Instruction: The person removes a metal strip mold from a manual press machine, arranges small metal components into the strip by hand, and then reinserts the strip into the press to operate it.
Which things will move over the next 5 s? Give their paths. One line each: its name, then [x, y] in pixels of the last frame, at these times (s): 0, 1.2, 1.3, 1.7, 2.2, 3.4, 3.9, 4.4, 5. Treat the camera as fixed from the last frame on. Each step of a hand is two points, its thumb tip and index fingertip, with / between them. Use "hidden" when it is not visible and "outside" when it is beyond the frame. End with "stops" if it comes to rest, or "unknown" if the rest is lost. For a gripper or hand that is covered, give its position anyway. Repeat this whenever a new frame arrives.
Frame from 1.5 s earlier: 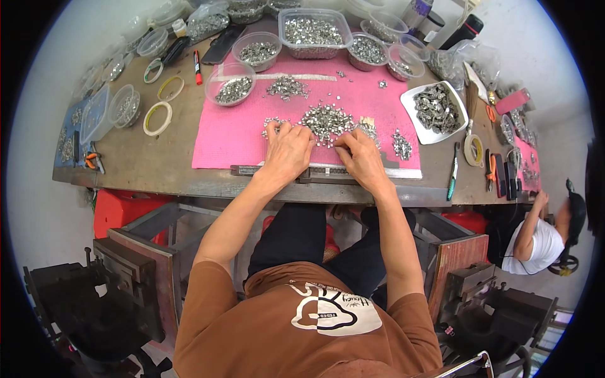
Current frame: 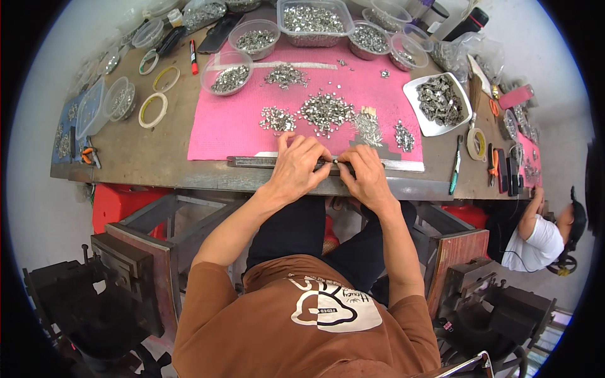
left hand: [326, 165]/[324, 159] [311, 158]/[314, 144] [306, 156]/[308, 146] [314, 135]/[315, 132] [315, 136]/[313, 132] [327, 153]/[325, 150] [345, 162]/[342, 157] [345, 158]/[341, 150] [308, 124]/[305, 120]
right hand: [341, 166]/[343, 160] [351, 142]/[349, 137] [351, 139]/[350, 134] [343, 139]/[345, 137] [346, 160]/[345, 157] [353, 164]/[355, 160] [345, 137]/[343, 117] [358, 140]/[354, 134] [353, 132]/[356, 129]

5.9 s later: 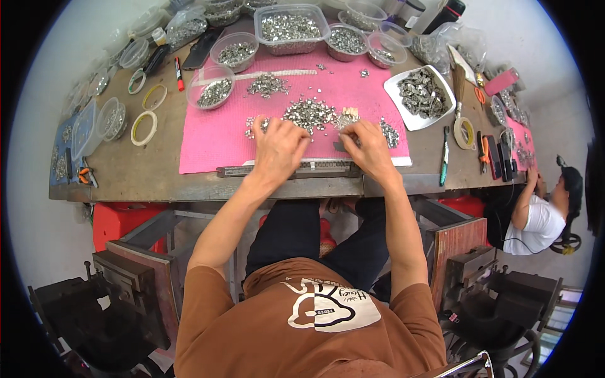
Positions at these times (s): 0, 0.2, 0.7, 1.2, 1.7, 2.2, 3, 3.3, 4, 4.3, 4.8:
long dark metal strip mold: [289, 170] [289, 170] [289, 170] [288, 169] [290, 168] [287, 169] [327, 171] [323, 173] [322, 176] [321, 173] [319, 172]
left hand: [306, 141]/[304, 137] [331, 163]/[329, 159] [329, 164]/[332, 158] [252, 163]/[252, 156] [239, 178]/[230, 159] [235, 178]/[228, 161] [331, 176]/[335, 158] [329, 182]/[337, 167] [331, 184]/[338, 171] [331, 181]/[335, 161] [331, 181]/[333, 156]
right hand: [344, 138]/[346, 135] [349, 163]/[351, 159] [352, 164]/[352, 159] [338, 162]/[343, 156] [349, 159]/[350, 153] [337, 162]/[343, 152] [361, 179]/[360, 170] [366, 171]/[365, 164] [333, 77]/[337, 77] [349, 116]/[349, 120] [344, 172]/[346, 168]

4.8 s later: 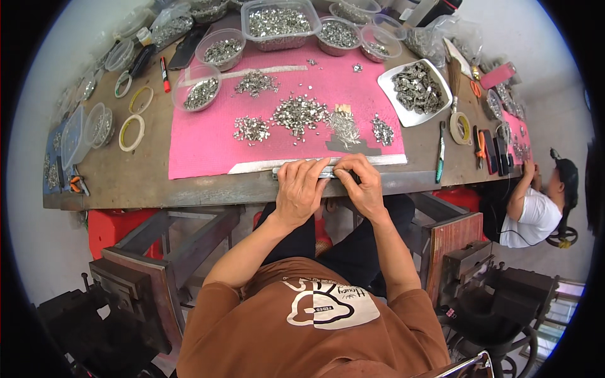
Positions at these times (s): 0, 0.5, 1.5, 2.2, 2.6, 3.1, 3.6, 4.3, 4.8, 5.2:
left hand: [324, 180]/[326, 156] [323, 181]/[325, 158] [320, 68]/[317, 66] [313, 125]/[311, 122] [325, 78]/[323, 75] [333, 98]/[333, 94] [338, 140]/[338, 135] [332, 141]/[341, 136] [320, 144]/[329, 143] [326, 150]/[334, 147]
right hand: [338, 171]/[339, 167] [340, 176]/[339, 165] [360, 111]/[363, 110] [354, 129]/[357, 128] [340, 171]/[342, 168] [339, 177]/[339, 168] [348, 174]/[347, 167] [363, 162]/[361, 154] [363, 163]/[362, 157] [342, 177]/[341, 169]

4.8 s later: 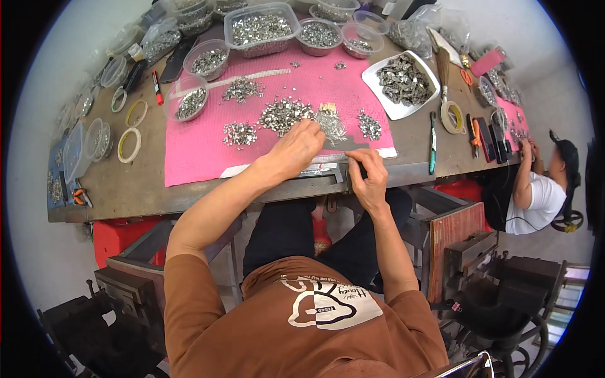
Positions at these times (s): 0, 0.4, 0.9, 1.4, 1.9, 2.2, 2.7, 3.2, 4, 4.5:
left hand: [308, 145]/[317, 143] [313, 149]/[320, 145] [316, 170]/[328, 147] [317, 169]/[332, 142] [327, 180]/[351, 157] [320, 167]/[330, 154] [253, 96]/[248, 84] [242, 89]/[243, 87] [282, 146]/[285, 138] [269, 144]/[270, 138]
right hand: [352, 160]/[350, 154] [331, 174]/[329, 167] [342, 170]/[343, 161] [345, 168]/[346, 158] [348, 169]/[347, 161] [341, 135]/[338, 125] [267, 95]/[270, 90] [301, 120]/[305, 116] [303, 170]/[303, 165] [306, 177]/[304, 170]

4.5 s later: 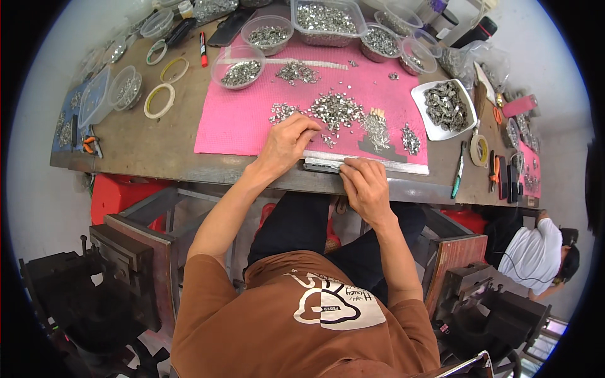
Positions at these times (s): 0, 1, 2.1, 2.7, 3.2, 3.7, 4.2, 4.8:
left hand: [315, 134]/[318, 128] [316, 131]/[316, 126] [346, 151]/[346, 143] [340, 140]/[339, 136] [334, 126]/[332, 121] outside [380, 26]/[378, 24] [314, 129]/[315, 125]
right hand: [344, 174]/[345, 167] [347, 149]/[349, 143] [352, 148]/[354, 143] [353, 147]/[348, 138] [391, 156]/[389, 149] [387, 168]/[386, 160] [391, 164]/[388, 157] [342, 144]/[338, 139]

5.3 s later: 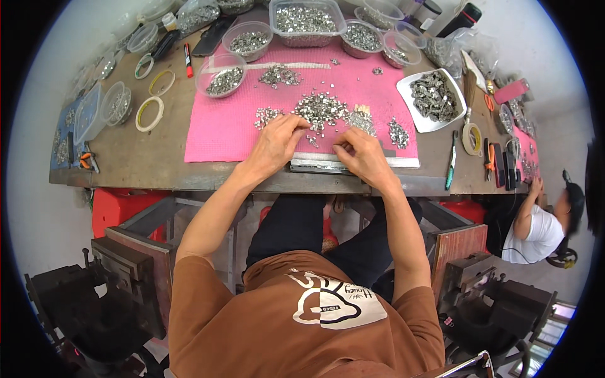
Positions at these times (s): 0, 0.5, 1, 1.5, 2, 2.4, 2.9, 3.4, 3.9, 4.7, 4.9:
left hand: [303, 132]/[304, 126] [305, 138]/[302, 133] [306, 137]/[308, 131] [309, 148]/[310, 141] [317, 153]/[316, 146] [328, 151]/[332, 139] [295, 145]/[298, 141] [299, 143]/[298, 140] [307, 149]/[306, 145] [321, 169]/[323, 163] [321, 171]/[323, 164]
right hand: [336, 149]/[340, 145] [347, 161]/[351, 158] [349, 154]/[352, 150] [339, 170]/[342, 164] [342, 168]/[339, 160] [341, 153]/[344, 150] [348, 169]/[348, 164] [344, 171]/[343, 167] [327, 149]/[323, 143] [339, 148]/[343, 145] [343, 148]/[346, 144]

